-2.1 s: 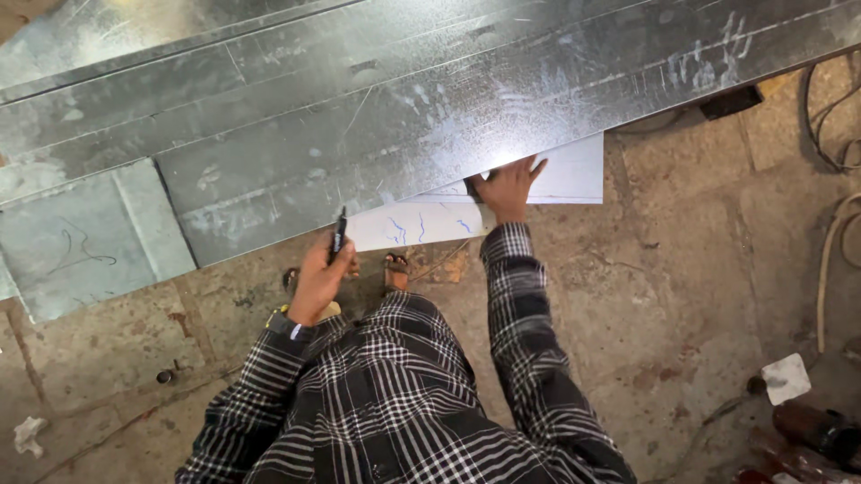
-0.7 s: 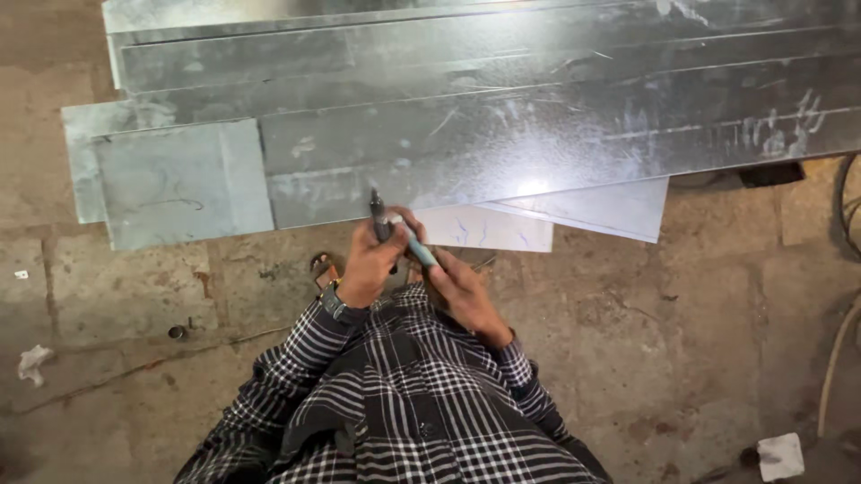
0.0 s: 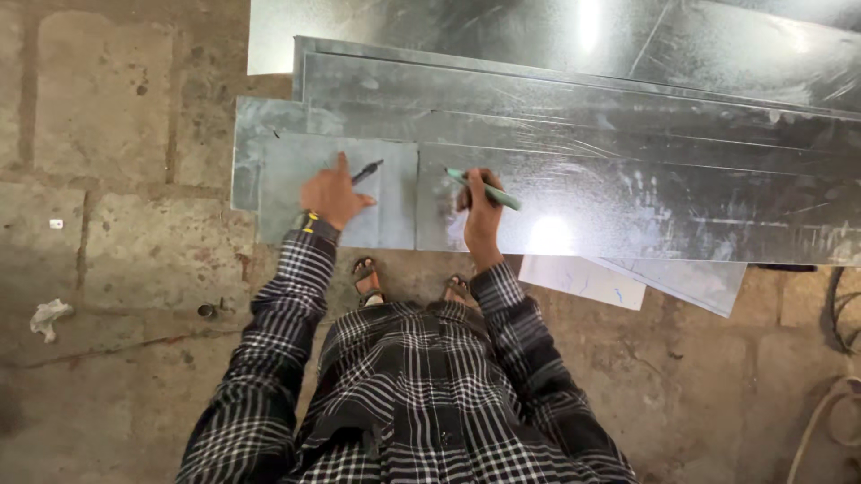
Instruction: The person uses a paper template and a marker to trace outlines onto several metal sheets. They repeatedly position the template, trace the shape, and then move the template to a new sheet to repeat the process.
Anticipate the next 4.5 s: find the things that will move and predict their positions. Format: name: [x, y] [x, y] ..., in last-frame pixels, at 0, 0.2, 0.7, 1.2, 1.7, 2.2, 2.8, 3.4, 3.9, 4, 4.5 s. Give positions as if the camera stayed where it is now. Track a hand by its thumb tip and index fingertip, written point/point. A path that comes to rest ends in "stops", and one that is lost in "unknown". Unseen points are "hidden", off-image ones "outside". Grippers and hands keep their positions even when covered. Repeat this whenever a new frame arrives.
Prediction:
square pale gray template: [338, 191] [338, 191] [338, 191] [338, 191] [338, 191] [355, 193] [371, 214] stops
black marker: [363, 173] [369, 173] [373, 176] [373, 175] [377, 173] [382, 199] [330, 244] [327, 258] [324, 258] [320, 259] [318, 250]
mint green marker: [484, 190] [457, 163] [451, 165] [458, 234] [456, 249] [438, 248] [471, 261] [475, 257] stops
left hand: [373, 199]/[337, 150] [378, 202]/[342, 152] [379, 201]/[342, 153] [381, 200]/[342, 152] [381, 199]/[343, 151] [393, 215]/[358, 170] [337, 270]/[315, 215] [326, 270]/[311, 226] [315, 266]/[312, 228] stops
right hand: [471, 173]/[465, 181] [444, 159]/[447, 156] [435, 163]/[440, 160] [442, 228]/[443, 219] [438, 245]/[438, 235] [426, 269]/[431, 239] [455, 280]/[464, 253] [461, 270]/[466, 252] stops

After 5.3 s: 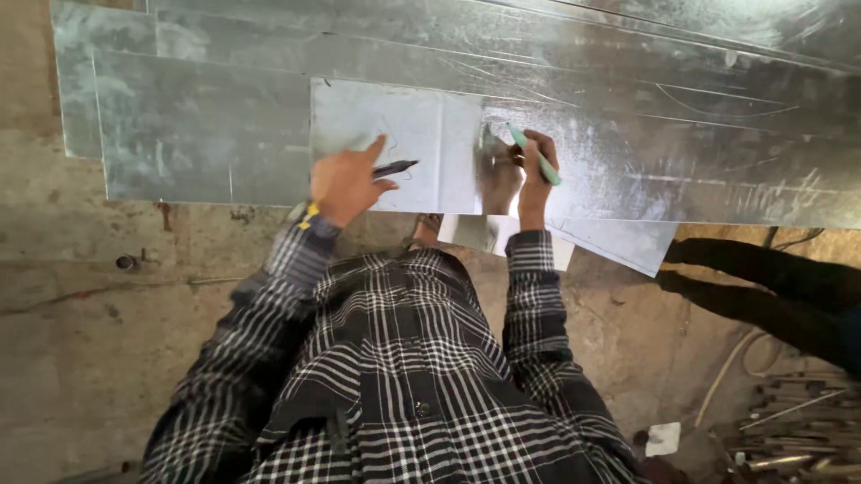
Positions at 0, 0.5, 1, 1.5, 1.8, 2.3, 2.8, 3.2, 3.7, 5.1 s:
square pale gray template: [396, 147] [417, 136] [421, 131] [430, 142] stops
black marker: [393, 169] [380, 158] [381, 153] [448, 163] [446, 162] [446, 163] [445, 161] [445, 162] [443, 159] hidden
mint green marker: [535, 156] [500, 193] [502, 197] [532, 126] [527, 118] [528, 130] [532, 164] [526, 180] [514, 204] [689, 305]
left hand: [395, 191]/[378, 137] [382, 190]/[370, 114] [384, 186]/[370, 111] [441, 189]/[436, 123] [440, 191]/[438, 127] [443, 192]/[440, 129] [443, 191]/[440, 127] [438, 187]/[434, 124] [435, 184]/[430, 123] outside
right hand: [532, 143]/[528, 129] [482, 206]/[489, 184] [500, 186]/[500, 160] [519, 118]/[519, 113] [512, 111]/[514, 103] [511, 122]/[514, 113] [516, 158]/[518, 149] [513, 169]/[511, 171] [502, 193]/[502, 193] [669, 282]/[683, 261]

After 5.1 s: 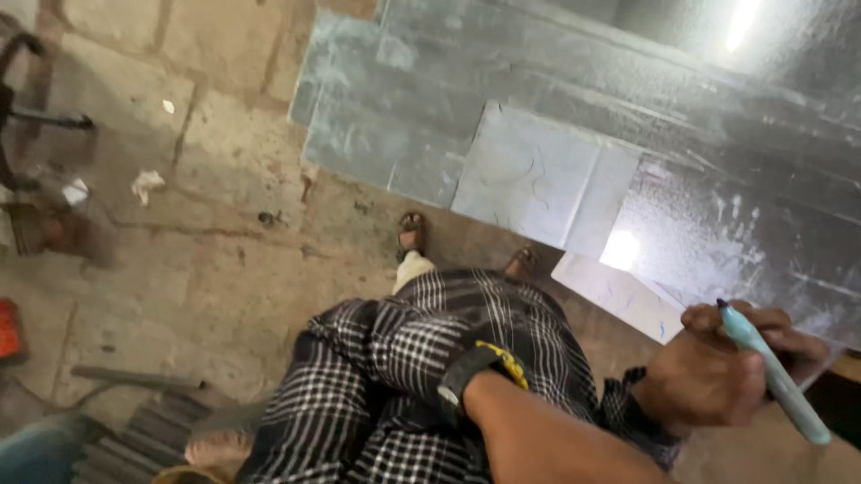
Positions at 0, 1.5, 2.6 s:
black marker: hidden [536, 288] [525, 196]
mint green marker: [772, 372] [625, 394] [613, 200]
left hand: outside [539, 361]/[602, 329] [515, 219]/[523, 163]
right hand: [756, 344]/[773, 331] [587, 390]/[586, 362] [596, 194]/[601, 190]

